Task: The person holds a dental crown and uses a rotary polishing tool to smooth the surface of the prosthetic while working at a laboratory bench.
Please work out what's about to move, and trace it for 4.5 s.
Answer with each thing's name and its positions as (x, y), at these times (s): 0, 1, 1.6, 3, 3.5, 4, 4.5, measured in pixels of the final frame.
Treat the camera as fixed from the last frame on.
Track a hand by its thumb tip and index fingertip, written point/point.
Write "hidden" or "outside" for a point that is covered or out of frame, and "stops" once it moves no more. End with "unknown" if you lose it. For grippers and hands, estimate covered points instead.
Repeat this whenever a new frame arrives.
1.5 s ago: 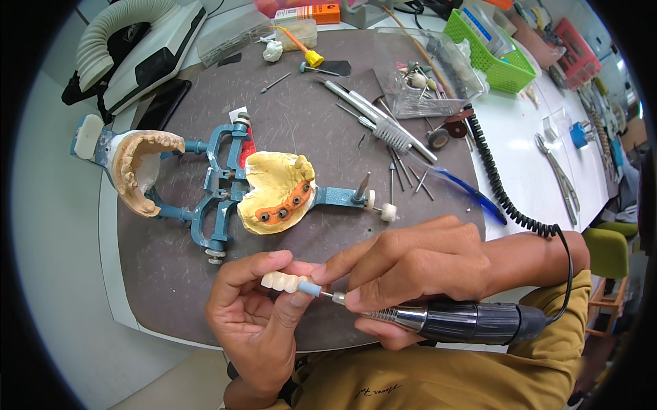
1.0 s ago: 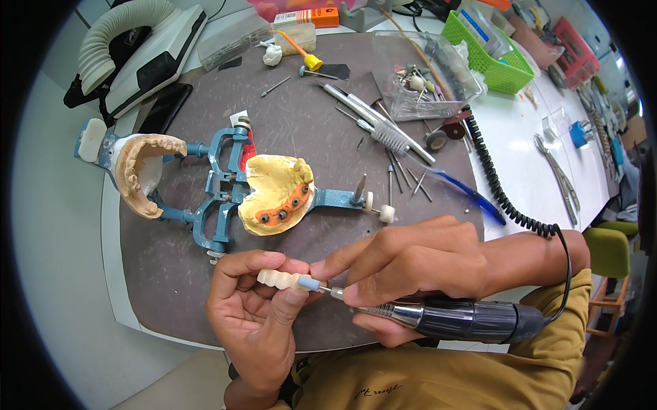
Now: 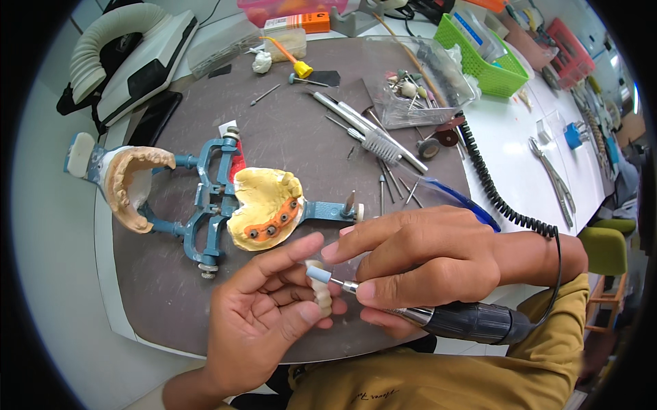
ivory dental bridge: (320, 289) (327, 260) stops
left hand: (318, 307)/(309, 234) (317, 273)/(336, 218) (320, 264)/(335, 220) (319, 274)/(337, 225) unknown
right hand: (365, 303)/(367, 288) (370, 286)/(369, 270) (367, 285)/(368, 271) (367, 292)/(365, 273) (367, 289)/(367, 274) (376, 290)/(368, 273) (375, 295)/(374, 279)

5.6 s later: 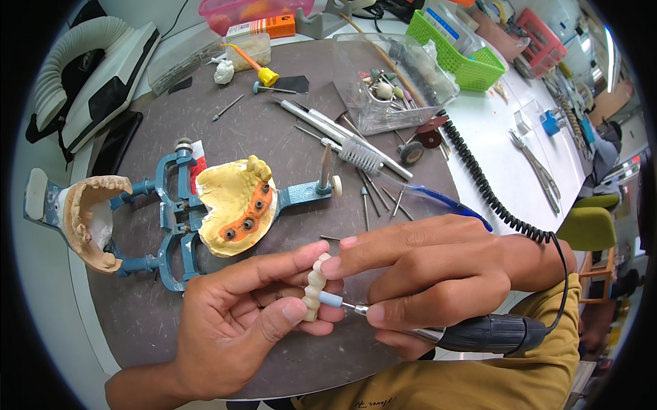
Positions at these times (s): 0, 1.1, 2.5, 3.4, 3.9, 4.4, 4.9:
black and silver rotary polishing handpiece with blue tip: (450, 336) (444, 334) (438, 329) (435, 328) (436, 327) (436, 331) (437, 325)
right hand: (363, 318)/(370, 309) (368, 323)/(369, 307) (368, 319)/(357, 302) (365, 321)/(355, 305) (364, 317)/(356, 297) (366, 320)/(357, 303) (365, 318)/(358, 297)

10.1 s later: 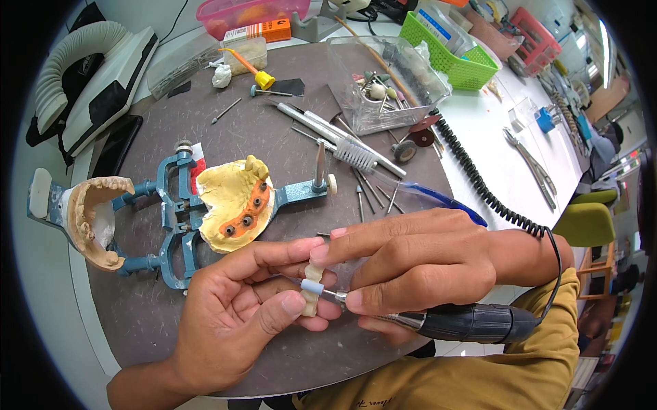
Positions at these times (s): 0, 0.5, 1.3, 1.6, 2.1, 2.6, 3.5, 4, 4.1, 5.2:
ivory dental bridge: (311, 287) (311, 285) (307, 277) (313, 275) (316, 277) (279, 297) (281, 299) (282, 300) stops
black and silver rotary polishing handpiece with blue tip: (435, 322) (438, 325) (445, 321) (441, 324) (443, 325) (452, 323) (450, 322) (448, 323) (450, 325) (450, 330)
left hand: (311, 300)/(314, 246) (306, 299)/(312, 242) (310, 302)/(300, 224) (314, 305)/(301, 223) (316, 304)/(301, 224) (307, 316)/(282, 280) (307, 314)/(278, 286) (320, 319)/(275, 278) (320, 319)/(275, 277) (304, 320)/(265, 290)
right hand: (363, 317)/(354, 303) (360, 311)/(359, 302) (363, 313)/(364, 300) (365, 315)/(363, 303) (363, 317)/(367, 304) (365, 324)/(370, 298) (359, 327)/(372, 303) (361, 332)/(371, 312) stops

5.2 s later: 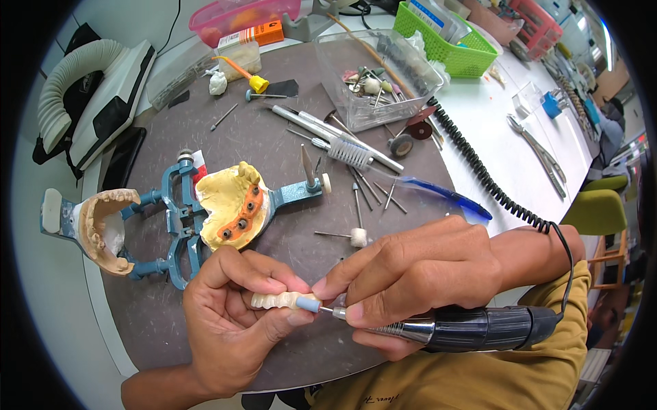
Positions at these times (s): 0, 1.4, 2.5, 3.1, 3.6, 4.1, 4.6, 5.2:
ivory dental bridge: (283, 300) (279, 292) (307, 274) stops
black and silver rotary polishing handpiece with blue tip: (443, 329) (446, 323) (434, 323) (434, 323) (434, 321) stops
left hand: (302, 316)/(264, 288) (303, 319)/(275, 268) (299, 307)/(293, 225) (299, 307)/(302, 229) (298, 306)/(302, 231) (299, 302)/(301, 228) (300, 305)/(303, 227) (295, 306)/(303, 230)
right hand: (352, 329)/(361, 306) (362, 327)/(360, 304) (363, 308)/(358, 290) (365, 311)/(357, 292) (359, 309)/(357, 292) (350, 304)/(347, 288) (348, 302)/(345, 286) (351, 304)/(348, 293)

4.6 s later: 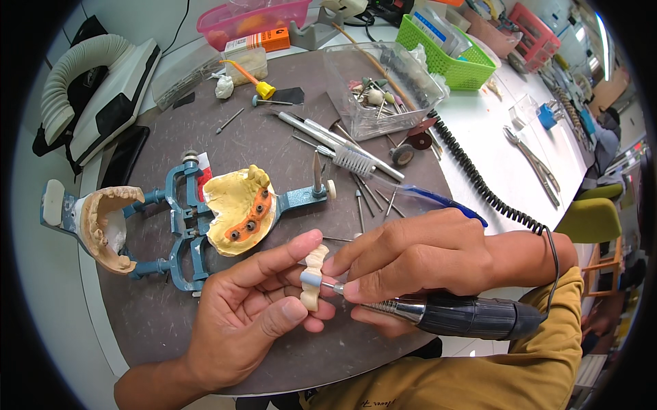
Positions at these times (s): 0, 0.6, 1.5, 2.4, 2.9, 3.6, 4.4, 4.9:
black and silver rotary polishing handpiece with blue tip: (435, 313) (435, 316) (436, 313) (439, 314) (448, 320) (452, 317) (438, 318) (436, 312)
right hand: (351, 304)/(351, 287) (354, 307)/(353, 294) (354, 307)/(353, 291) (355, 310)/(358, 294) (365, 318)/(371, 304) (369, 321)/(377, 303) (355, 311)/(354, 299) (354, 305)/(352, 290)

